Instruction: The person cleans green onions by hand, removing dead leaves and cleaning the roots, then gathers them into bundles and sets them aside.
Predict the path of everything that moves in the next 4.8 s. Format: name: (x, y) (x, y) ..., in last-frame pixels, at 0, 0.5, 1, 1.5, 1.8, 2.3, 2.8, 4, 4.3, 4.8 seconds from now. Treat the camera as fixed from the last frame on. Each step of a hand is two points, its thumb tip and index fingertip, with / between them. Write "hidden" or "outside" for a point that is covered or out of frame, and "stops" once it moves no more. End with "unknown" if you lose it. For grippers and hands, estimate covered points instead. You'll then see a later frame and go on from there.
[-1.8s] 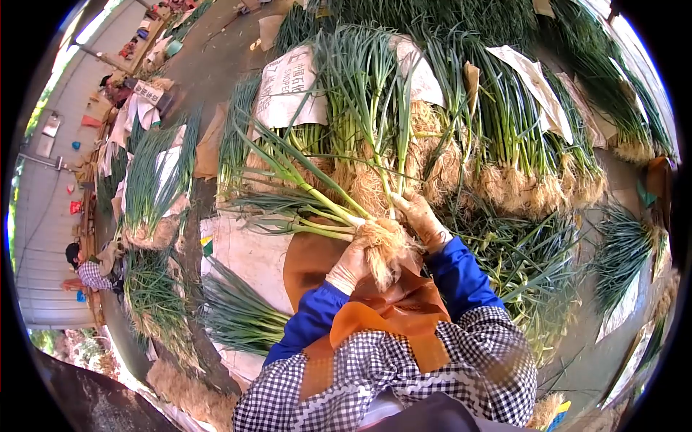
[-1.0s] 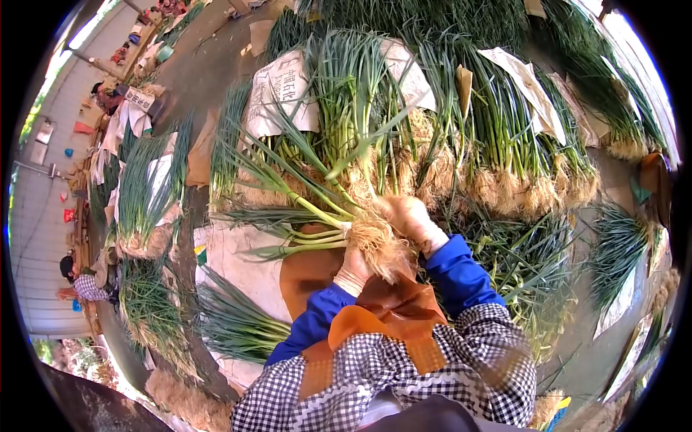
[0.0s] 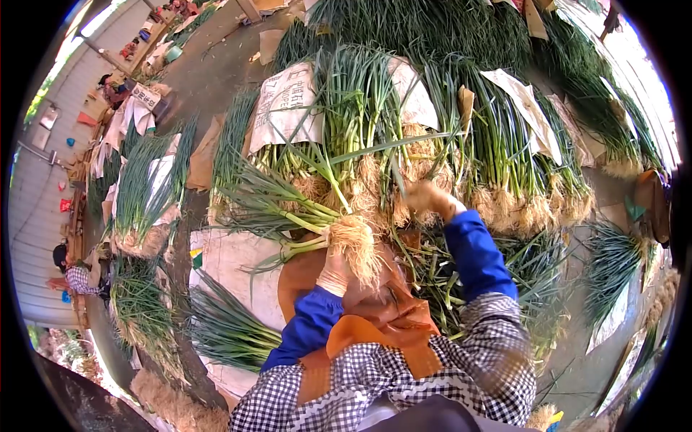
bunch of green onions: (303, 216) (305, 215) (319, 227) (318, 226) (321, 225) (316, 229) (321, 229) (326, 225) (312, 216) (319, 218)
left hand: (328, 226)/(354, 223) (341, 230)/(357, 224) (365, 240)/(378, 237) (353, 239)/(375, 237) (358, 237)/(375, 234) (372, 243)/(379, 240) (379, 250)/(389, 248) (365, 245)/(374, 238) (328, 232)/(344, 231) (331, 242)/(349, 236)
right hand: (401, 203)/(406, 206) (400, 165)/(408, 162) (419, 275)/(419, 266) (391, 226)/(402, 236) (433, 249)/(437, 242) (441, 215)/(443, 222) (391, 187)/(400, 188) (434, 206)/(428, 210) (383, 230)/(383, 231) (370, 224)/(370, 197)

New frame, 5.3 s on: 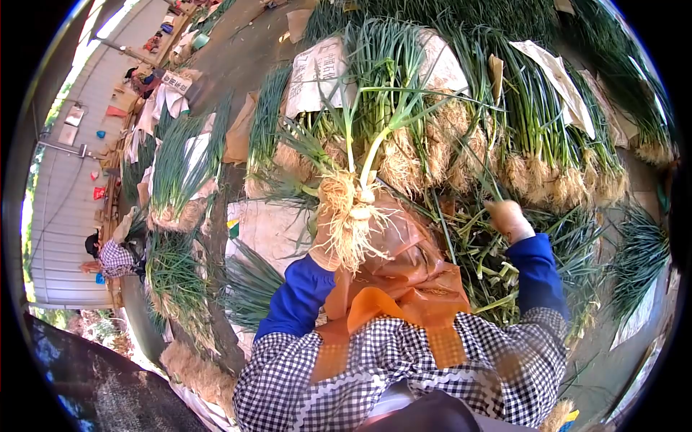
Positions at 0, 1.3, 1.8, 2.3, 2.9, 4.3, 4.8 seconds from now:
bunch of green onions: (333, 164) (361, 208) (347, 212) (369, 206) (368, 207) (377, 208) (321, 170)
left hand: (340, 192)/(369, 183) (444, 252)/(447, 235) (448, 255)/(452, 240) (445, 254)/(450, 241) (437, 249)/(445, 242) (436, 249)/(446, 243) (320, 194)/(351, 186)
right hand: (479, 202)/(480, 199) (485, 160)/(484, 167) (333, 220)/(327, 221) (519, 189)/(520, 187) (398, 162)/(400, 174) (512, 218)/(507, 216) (446, 208)/(436, 224)

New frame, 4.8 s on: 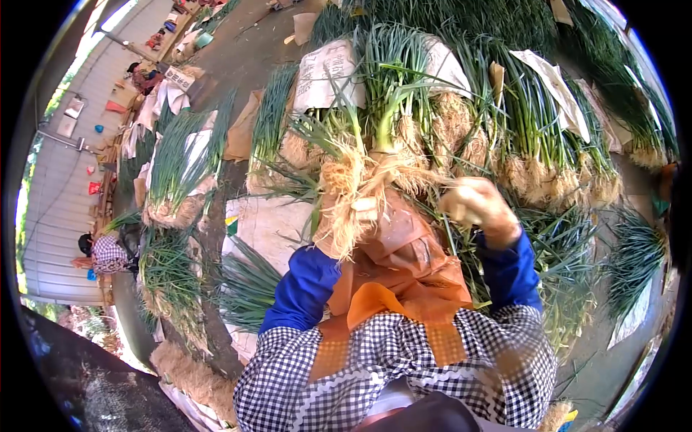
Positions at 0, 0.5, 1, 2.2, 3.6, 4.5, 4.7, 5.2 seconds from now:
bunch of green onions: (341, 153) (371, 187) (371, 178) (218, 191) (262, 291) (268, 278) stops
left hand: (338, 177)/(369, 170) (384, 212)/(410, 204) (371, 206)/(396, 193) (141, 137)/(160, 108) (309, 297)/(306, 295) (458, 217)/(459, 211) (454, 216)/(457, 216) (456, 212)/(453, 206)
right hand: (462, 190)/(451, 206) (453, 181)/(440, 198) (462, 194)/(456, 194) (427, 164)/(422, 178) (419, 147)/(427, 141) (459, 187)/(473, 165) (440, 175)/(446, 165) (553, 263)/(557, 260)

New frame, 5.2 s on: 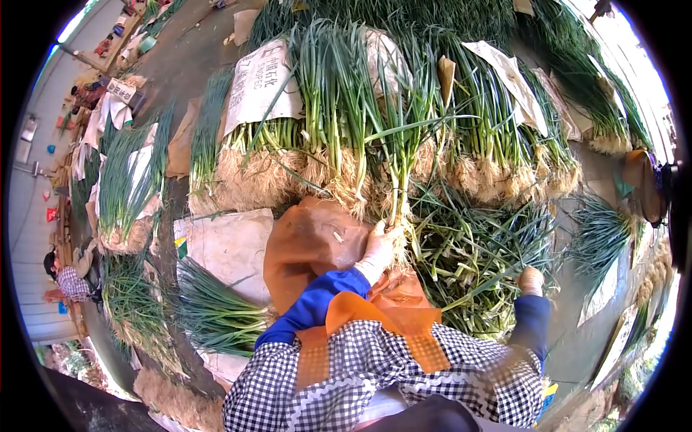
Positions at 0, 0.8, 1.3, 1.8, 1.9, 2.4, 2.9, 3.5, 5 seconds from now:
bunch of green onions: (402, 167) (403, 174) (401, 176) (399, 174) (399, 174) (399, 176) (400, 175) (400, 176) (389, 178)
left hand: (401, 229)/(399, 221) (380, 224)/(390, 217) (376, 222)/(386, 216) (376, 218)/(386, 223) (376, 218)/(388, 221) (377, 216)/(388, 215) (384, 220)/(388, 207) (384, 219)/(380, 203) (388, 220)/(395, 217)
right hand: (510, 267)/(513, 263) (393, 224)/(401, 230) (424, 228)/(427, 223) (430, 252)/(434, 249) (425, 231)/(428, 225) (419, 253)/(424, 249) (401, 269)/(409, 273) (398, 282)/(404, 281) (406, 187)/(411, 190)

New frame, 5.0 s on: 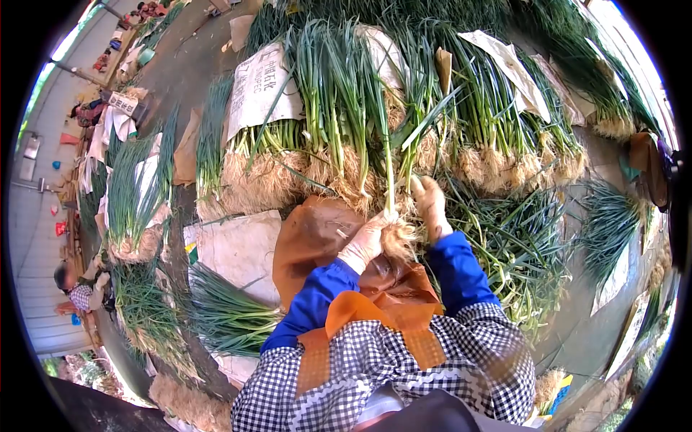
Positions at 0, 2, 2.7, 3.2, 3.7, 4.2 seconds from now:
bunch of green onions: (391, 173) (382, 168) (376, 173) (377, 174) (351, 183) (322, 203)
left hand: (392, 215)/(400, 211) (374, 214)/(378, 207) (398, 229)/(396, 218) (395, 232)/(391, 225) (343, 257)/(343, 252) (303, 280)/(306, 271)
right hand: (410, 181)/(415, 183) (403, 257)/(406, 251) (405, 197)/(405, 201) (414, 174)/(414, 172) (427, 153)/(425, 156) (335, 195)/(342, 162)

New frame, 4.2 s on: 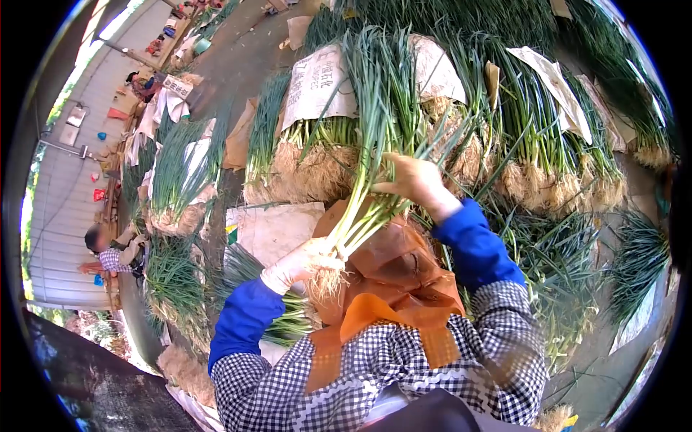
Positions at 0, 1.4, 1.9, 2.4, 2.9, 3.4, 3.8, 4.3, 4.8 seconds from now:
bunch of green onions: (368, 194) (346, 207) (346, 202) (358, 206) (354, 204) (220, 118) (368, 184) stops
left hand: (339, 264)/(343, 257) (314, 263)/(322, 254) (321, 259)/(329, 248) (344, 263)/(349, 247) (334, 259)/(353, 247) (248, 153)/(255, 143) (415, 230)/(414, 223) (424, 233)/(422, 228) (417, 227)/(415, 222)
right hand: (381, 189)/(391, 159) (403, 228)/(408, 221) (365, 223)/(376, 219) (378, 211)/(375, 217) (484, 256)/(489, 256) (414, 174)/(420, 176) (418, 193)/(417, 198) (428, 193)/(436, 198) (487, 249)/(492, 255)

